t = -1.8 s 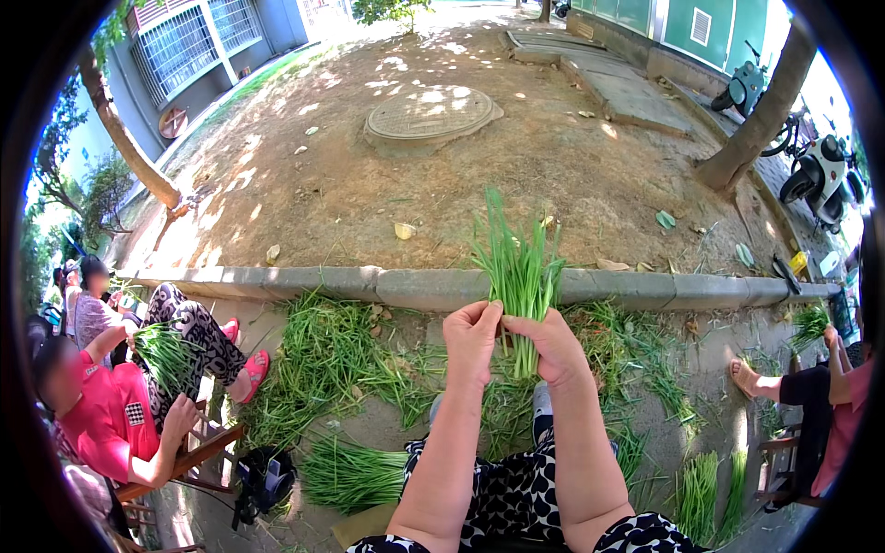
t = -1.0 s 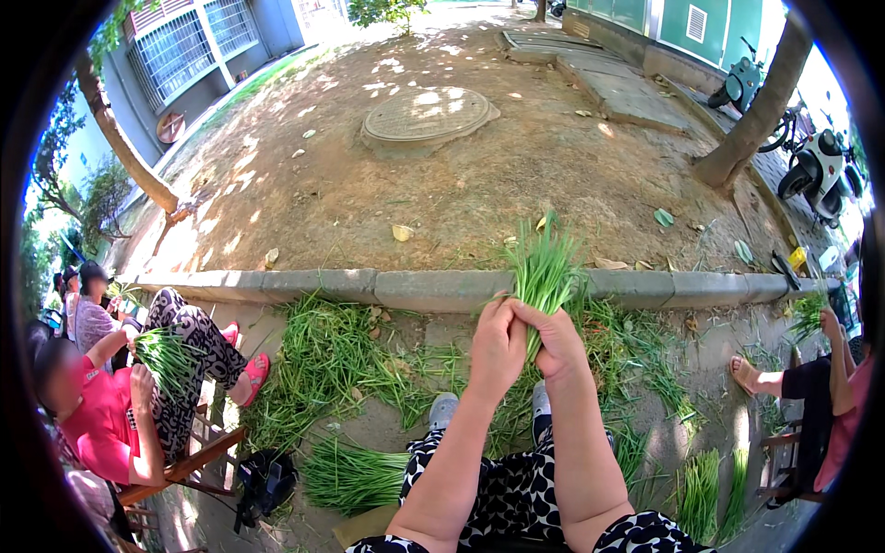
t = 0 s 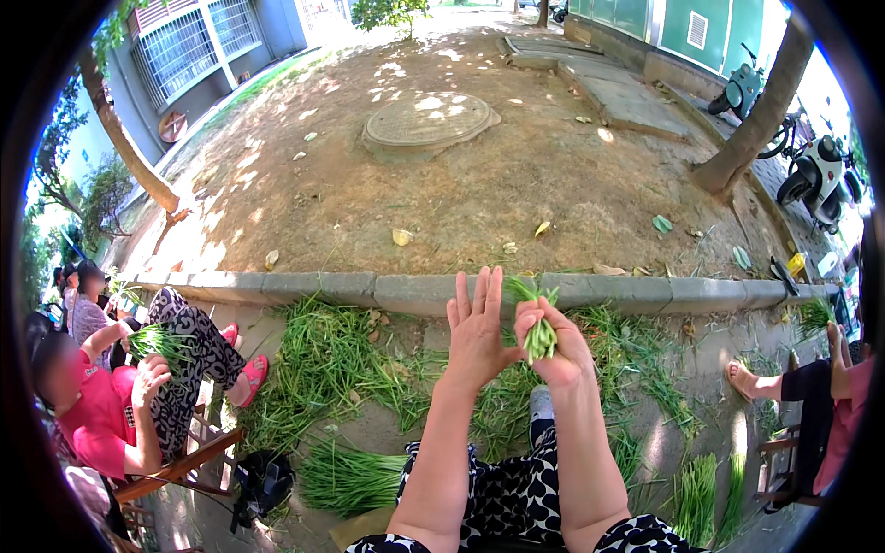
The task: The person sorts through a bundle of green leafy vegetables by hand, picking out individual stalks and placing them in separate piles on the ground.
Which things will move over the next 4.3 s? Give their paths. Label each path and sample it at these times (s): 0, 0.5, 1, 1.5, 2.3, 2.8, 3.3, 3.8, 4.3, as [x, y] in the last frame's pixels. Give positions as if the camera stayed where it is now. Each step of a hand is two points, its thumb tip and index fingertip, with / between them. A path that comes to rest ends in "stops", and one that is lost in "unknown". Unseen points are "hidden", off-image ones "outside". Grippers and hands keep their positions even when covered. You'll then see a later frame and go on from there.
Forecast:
bunch of green garlic chives: [538, 325] [519, 353] [443, 304] [403, 327] [421, 330] [402, 365] [402, 371] [380, 389] [371, 388]
left hand: [515, 333]/[496, 268] [538, 321]/[520, 325] [459, 294]/[467, 298] [346, 317]/[362, 323] [331, 317]/[344, 325] [302, 339]/[322, 350] [313, 348]/[334, 356] [336, 409]/[365, 402] [322, 399]/[348, 395]
right hand: [544, 297]/[533, 301] [529, 306]/[517, 306] [522, 295]/[435, 317] [481, 366]/[477, 382] [517, 306]/[522, 282] [610, 289]/[607, 279] [519, 383]/[516, 373] [506, 340]/[499, 329] [500, 365]/[491, 358]

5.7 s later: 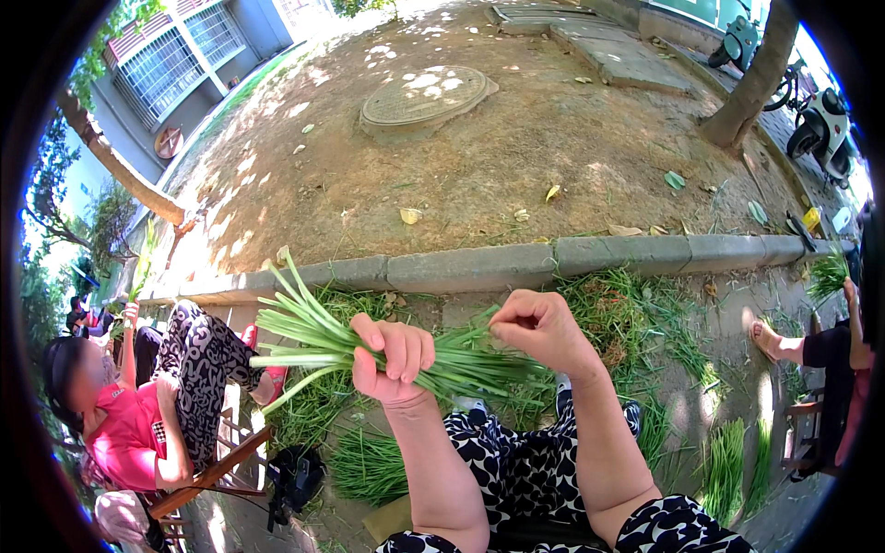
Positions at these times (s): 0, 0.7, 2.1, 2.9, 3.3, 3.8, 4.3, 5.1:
bunch of green garlic chives: [394, 359] [400, 334] [412, 331] [420, 328] [422, 328] [411, 326] [414, 326] [462, 273]
left hand: [352, 347]/[374, 344] [331, 328]/[348, 334] [334, 331]/[349, 335] [346, 327]/[361, 330] [343, 328]/[359, 331] [332, 335]/[351, 336] [336, 332]/[351, 333] [482, 285]/[459, 253]
right hand: [499, 327]/[496, 326] [567, 267]/[564, 259] [543, 305]/[538, 296] [506, 317]/[522, 308] [536, 279]/[533, 285] [559, 307]/[558, 300] [535, 316]/[532, 312] [505, 319]/[536, 255]

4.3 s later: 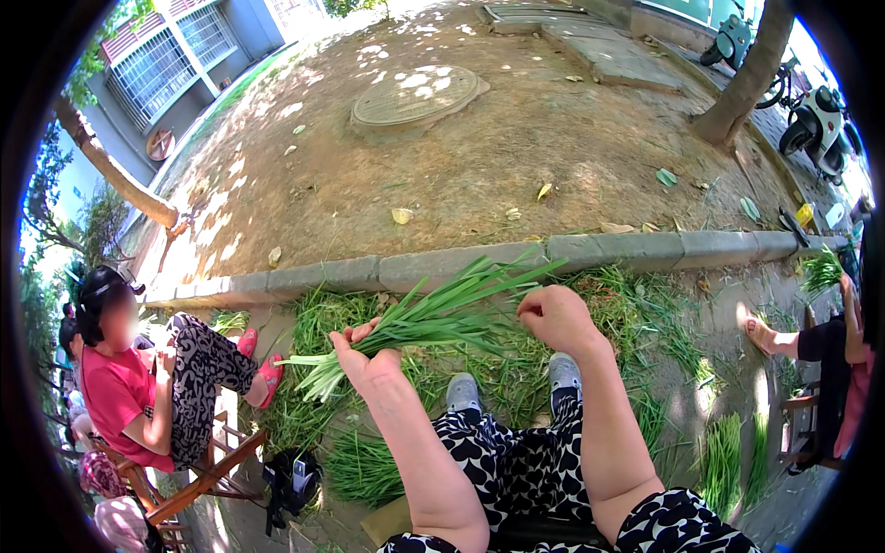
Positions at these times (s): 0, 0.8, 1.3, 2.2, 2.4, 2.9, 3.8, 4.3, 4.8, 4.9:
bunch of green garlic chives: [408, 325] [456, 271] [545, 279] [615, 285] [610, 286] [600, 281] [594, 271] stops
left hand: [329, 332]/[345, 333] [476, 283]/[453, 251] [528, 297]/[502, 237] [418, 302]/[413, 284] [408, 294]/[409, 282] [456, 302]/[464, 300] [478, 323]/[477, 311] [521, 326]/[519, 316] [481, 306]/[479, 306] [463, 297]/[455, 295]
right hand: [530, 313]/[527, 310] [499, 316]/[530, 252] [531, 259]/[511, 262] [700, 260]/[690, 276] [695, 256]/[685, 271] [686, 257]/[680, 272] [671, 264]/[666, 277] [666, 260]/[661, 273] stops

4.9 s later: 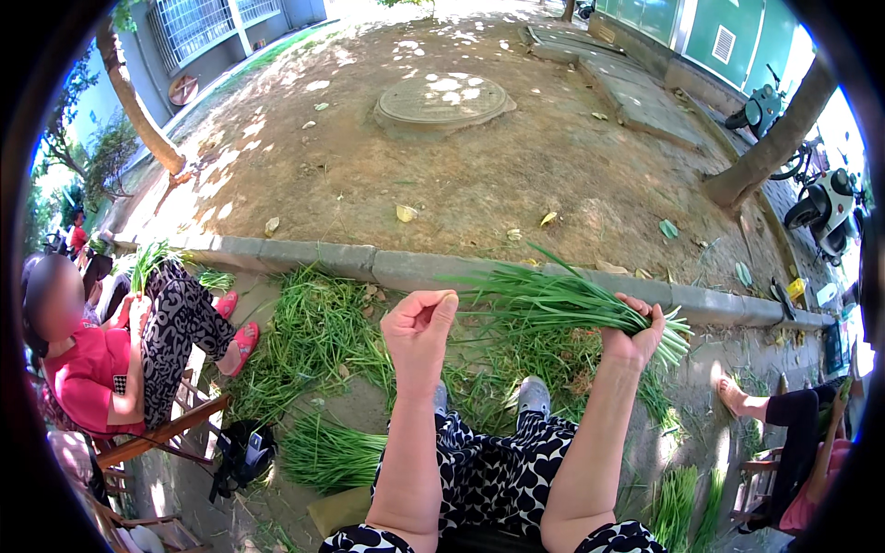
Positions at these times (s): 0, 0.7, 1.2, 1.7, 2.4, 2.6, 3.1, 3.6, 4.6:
left hand: [461, 304]/[454, 300] [511, 332]/[519, 323] [520, 334]/[525, 327] [514, 338]/[518, 331] [513, 332]/[516, 320] [513, 331]/[516, 323] [502, 325]/[504, 317] [508, 325]/[511, 317] [436, 296]/[428, 290]

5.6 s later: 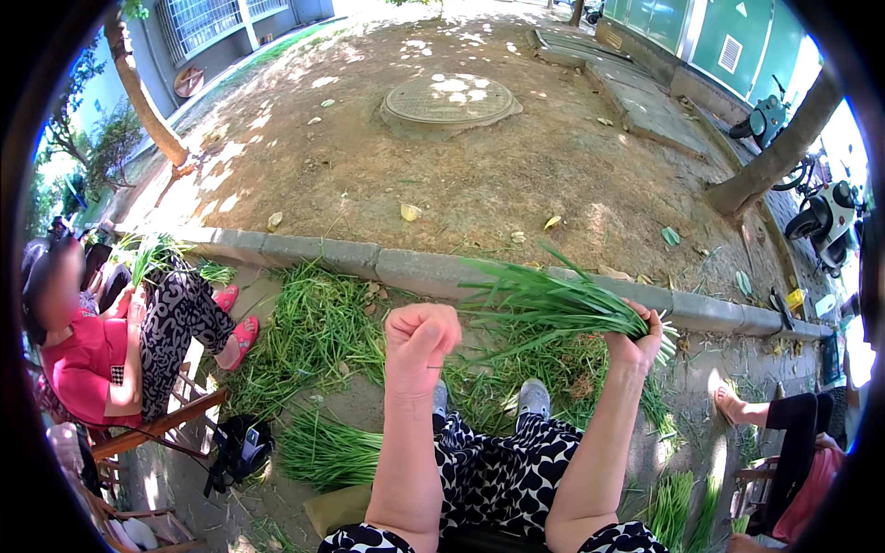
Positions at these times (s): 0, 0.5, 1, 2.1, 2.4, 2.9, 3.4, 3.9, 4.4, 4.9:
left hand: [451, 319]/[458, 325] [501, 321]/[500, 307] [506, 323]/[496, 307] [436, 288]/[412, 262] [496, 313]/[492, 307] [511, 322]/[507, 322] [486, 307]/[484, 311] [425, 289]/[421, 283] [539, 324]/[536, 313] [547, 328]/[544, 322]
right hand: [655, 309]/[650, 320] [656, 302]/[650, 313] [653, 301]/[648, 312] [655, 310]/[650, 320] [653, 309]/[647, 318] [648, 307]/[643, 317] [632, 299]/[626, 310] [654, 291]/[644, 300] [633, 282]/[620, 291] [596, 285]/[594, 292]

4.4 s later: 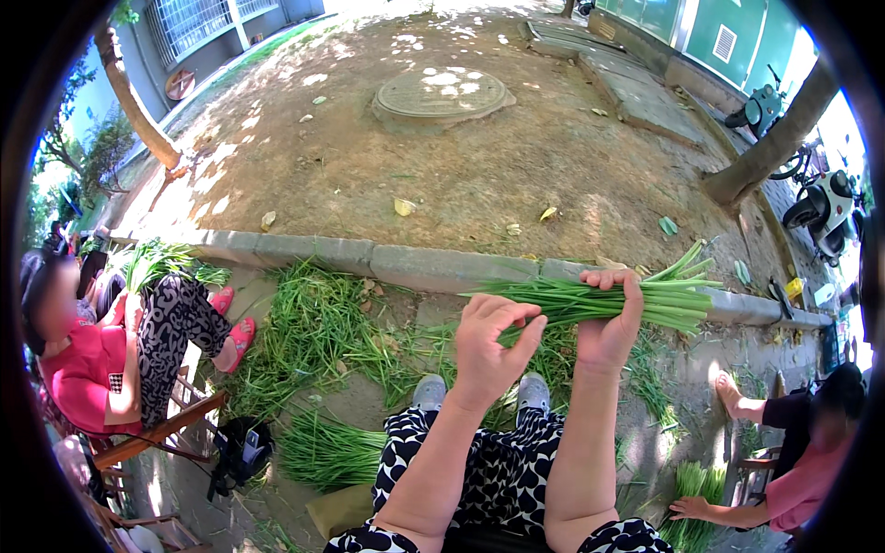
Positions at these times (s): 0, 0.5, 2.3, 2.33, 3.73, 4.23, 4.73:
left hand: [537, 320]/[534, 309] [545, 324]/[542, 318] [534, 320]/[534, 314] [535, 320]/[534, 314] [539, 333]/[546, 324] [534, 315]/[535, 319] [439, 289]/[435, 278]
right hand: [634, 276]/[620, 285] [595, 279]/[593, 286] [639, 274]/[620, 284] [639, 273]/[620, 284] [605, 274]/[599, 285] [611, 271]/[600, 284] [661, 295]/[645, 302]

